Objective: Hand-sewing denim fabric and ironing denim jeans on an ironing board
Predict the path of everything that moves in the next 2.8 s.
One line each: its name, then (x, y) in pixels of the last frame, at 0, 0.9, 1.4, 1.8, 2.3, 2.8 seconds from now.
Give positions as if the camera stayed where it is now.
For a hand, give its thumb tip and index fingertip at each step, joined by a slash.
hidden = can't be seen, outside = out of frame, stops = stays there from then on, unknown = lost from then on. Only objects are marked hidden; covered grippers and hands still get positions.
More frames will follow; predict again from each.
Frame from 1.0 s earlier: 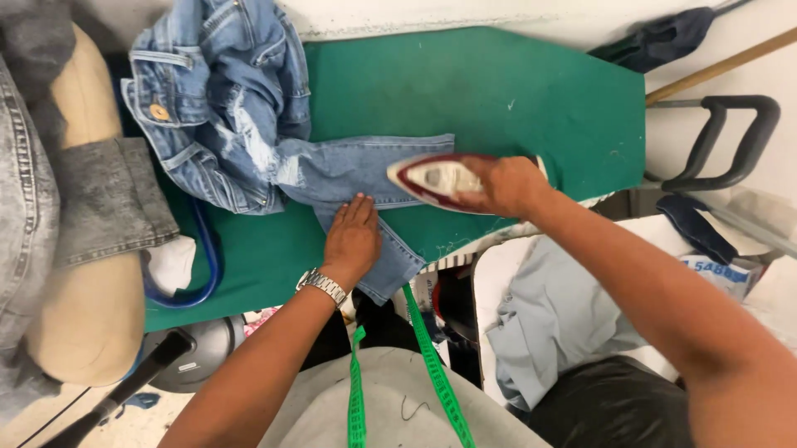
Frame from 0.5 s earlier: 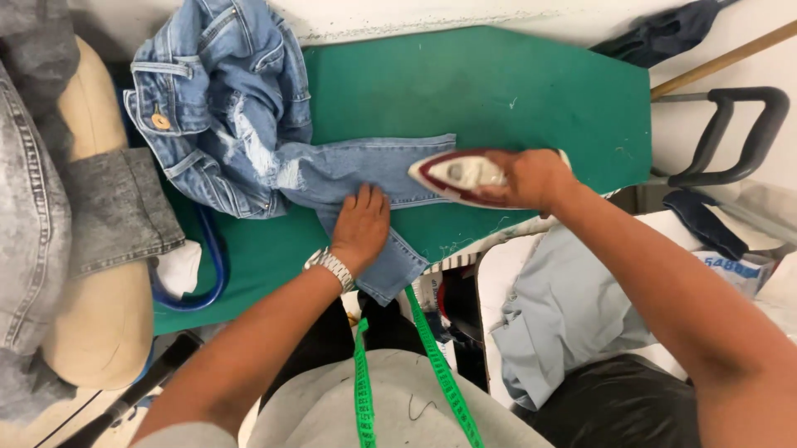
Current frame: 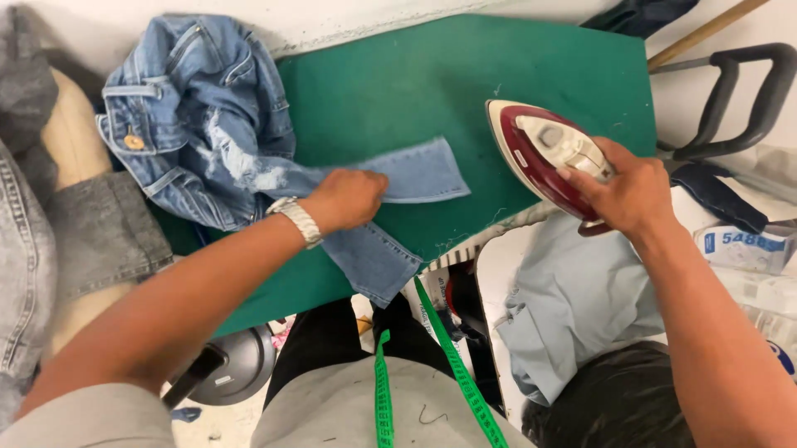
red and white iron: (552, 159) (461, 125) (447, 104) (425, 88) (427, 108) (540, 106)
left hand: (373, 197)/(373, 197) (389, 164)/(387, 135) (385, 182)/(379, 142) (384, 182)/(376, 144) (379, 189)/(359, 142) (437, 126)/(423, 127)
right hand: (566, 171)/(588, 145) (453, 106)/(472, 87) (447, 102)/(460, 73) (415, 94)/(423, 60) (426, 119)/(426, 92) (536, 101)/(554, 79)

